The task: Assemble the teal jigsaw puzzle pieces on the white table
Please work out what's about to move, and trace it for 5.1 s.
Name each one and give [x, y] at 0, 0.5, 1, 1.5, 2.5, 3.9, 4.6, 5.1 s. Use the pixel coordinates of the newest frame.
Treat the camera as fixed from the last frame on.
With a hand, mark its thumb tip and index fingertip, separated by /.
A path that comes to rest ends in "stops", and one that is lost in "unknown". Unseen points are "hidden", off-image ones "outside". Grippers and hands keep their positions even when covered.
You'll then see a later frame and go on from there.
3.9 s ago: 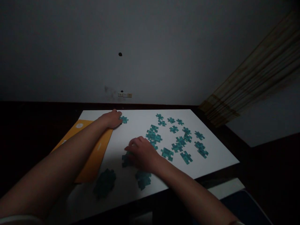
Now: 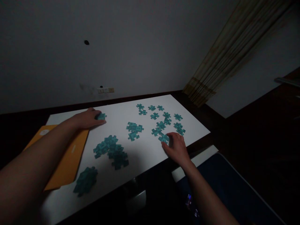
teal puzzle piece: [164, 138] [129, 162] stops
teal puzzle piece: [181, 131] [181, 131] [181, 131] [188, 139] [149, 152] [137, 157] stops
teal puzzle piece: [178, 126] [178, 126] [178, 126] [178, 126] [178, 126] [150, 152] [146, 155] [146, 155]
teal puzzle piece: [167, 121] [167, 121] [167, 121] [167, 121] [167, 121] [167, 121] [168, 120] [166, 139]
right hand: [164, 142]/[167, 136] [133, 161]/[125, 158] [151, 143]/[148, 140] [183, 139]/[184, 136] [153, 150]/[151, 146] [152, 153]/[151, 150] [168, 123]/[168, 118] [168, 135]/[166, 134]

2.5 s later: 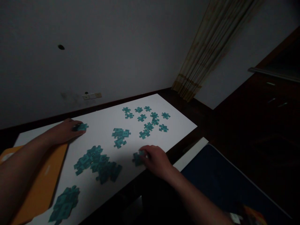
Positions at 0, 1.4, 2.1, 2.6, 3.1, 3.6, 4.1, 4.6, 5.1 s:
teal puzzle piece: [138, 157] [125, 165] stops
teal puzzle piece: [163, 128] [140, 156] [137, 160] [137, 160] [137, 160] [137, 160] hidden hidden hidden
teal puzzle piece: [155, 121] [155, 121] [156, 121] [155, 141] [143, 155] stops
teal puzzle piece: [154, 115] [154, 115] [154, 115] [154, 115] [154, 115] [155, 115] [140, 153] stops
right hand: [142, 155]/[140, 151] [141, 158]/[140, 155] [157, 123]/[156, 118] [156, 136]/[155, 135] [147, 141]/[147, 141] [156, 118]/[155, 113] [140, 154]/[138, 155] [152, 129]/[147, 124] [151, 129]/[150, 126]

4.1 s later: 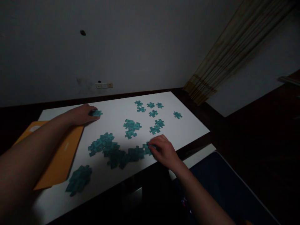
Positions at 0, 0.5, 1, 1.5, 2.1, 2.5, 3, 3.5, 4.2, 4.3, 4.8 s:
teal puzzle piece: [151, 105] [151, 105] [151, 105] [151, 105] [150, 106] [149, 106] [155, 140] [148, 150] hidden hidden hidden
teal puzzle piece: hidden hidden hidden hidden [137, 127] [137, 127] [137, 127] [137, 127] [141, 125] [140, 125] [143, 135]
right hand: [149, 148]/[147, 148] [162, 126]/[157, 120] [161, 126]/[160, 123] [164, 125]/[163, 120] [150, 108]/[150, 105] [149, 107]/[149, 103] [156, 141]/[154, 139] [140, 131]/[135, 125] [142, 124]/[139, 117] [141, 126]/[138, 117] [140, 131]/[136, 134]

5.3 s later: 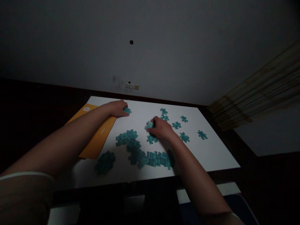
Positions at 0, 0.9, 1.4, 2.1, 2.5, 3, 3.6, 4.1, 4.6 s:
small stack of teal puzzle pieces: [127, 111] [126, 110] [125, 110] [132, 110] [141, 112] [146, 106] [172, 136] [163, 137] [161, 136]
teal puzzle piece: [150, 126] hidden hidden [156, 117] [154, 119] [165, 122] [184, 140] hidden hidden
left hand: [128, 116]/[126, 109] [126, 114]/[125, 107] [125, 114]/[125, 107] [136, 112]/[131, 114] [143, 112]/[142, 113] [151, 112]/[148, 104] [179, 132]/[171, 133] [170, 136]/[166, 134] [167, 136]/[163, 132]
right hand: [149, 128]/[152, 124] [150, 137]/[150, 132] [144, 138]/[148, 132] [159, 116]/[158, 113] [155, 118]/[157, 117] [165, 122]/[166, 121] [191, 140]/[184, 138] [175, 136]/[172, 132] [177, 145]/[174, 135]

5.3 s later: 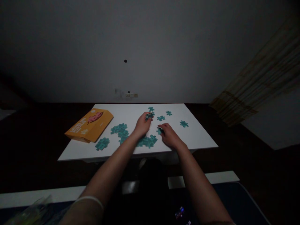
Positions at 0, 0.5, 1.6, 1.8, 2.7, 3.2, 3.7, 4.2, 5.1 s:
small stack of teal puzzle pieces: [149, 116] [144, 107] [137, 108] [138, 109] [138, 108] [137, 109] [137, 108] [138, 107] [146, 113]
teal puzzle piece: [145, 127] [145, 127] [142, 123] [142, 113] hidden hidden hidden hidden hidden
teal puzzle piece: [151, 113] [151, 113] [151, 113] [150, 113] [143, 114] hidden hidden hidden hidden
teal puzzle piece: [151, 109] [151, 109] [151, 109] [151, 109] [151, 109] [150, 107] [142, 113] [139, 116] hidden
left hand: [152, 119]/[152, 115] [145, 109]/[146, 108] [141, 110]/[141, 111] [141, 108]/[142, 111] [141, 110]/[142, 109] [142, 112]/[142, 112] [142, 110]/[140, 110] [142, 109]/[140, 109] [149, 116]/[145, 116]
right hand: [163, 134]/[157, 126] [148, 112]/[150, 111] [145, 126]/[140, 122] [140, 117]/[142, 115] [145, 115]/[146, 114] [144, 114]/[146, 110] [146, 115]/[143, 110] [142, 116]/[138, 112] [183, 127]/[181, 123]

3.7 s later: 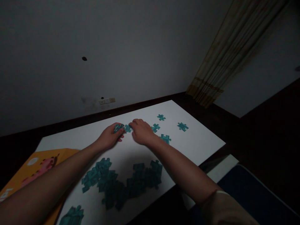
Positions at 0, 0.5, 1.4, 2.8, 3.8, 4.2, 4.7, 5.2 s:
small stack of teal puzzle pieces: [119, 128] [120, 127] [135, 132] [164, 115] hidden hidden [170, 125] [170, 125]
pile of teal puzzle pieces: [96, 174] [96, 174] [96, 174] [96, 174] [96, 174] [96, 174] [98, 177] [130, 166]
teal puzzle piece: [128, 128] [125, 137] hidden hidden hidden hidden hidden hidden
left hand: [127, 128]/[124, 128] [127, 128]/[123, 126] [140, 134]/[133, 134] [165, 120]/[162, 118] [168, 117]/[169, 114] [169, 120]/[169, 116] [127, 171]/[113, 158] [155, 160]/[149, 151]
right hand: [134, 131]/[128, 125] [129, 137]/[122, 132] [184, 132]/[179, 127] [166, 147]/[159, 141] [168, 117]/[166, 110] [172, 117]/[168, 117] [149, 169]/[145, 153] [156, 160]/[152, 150]

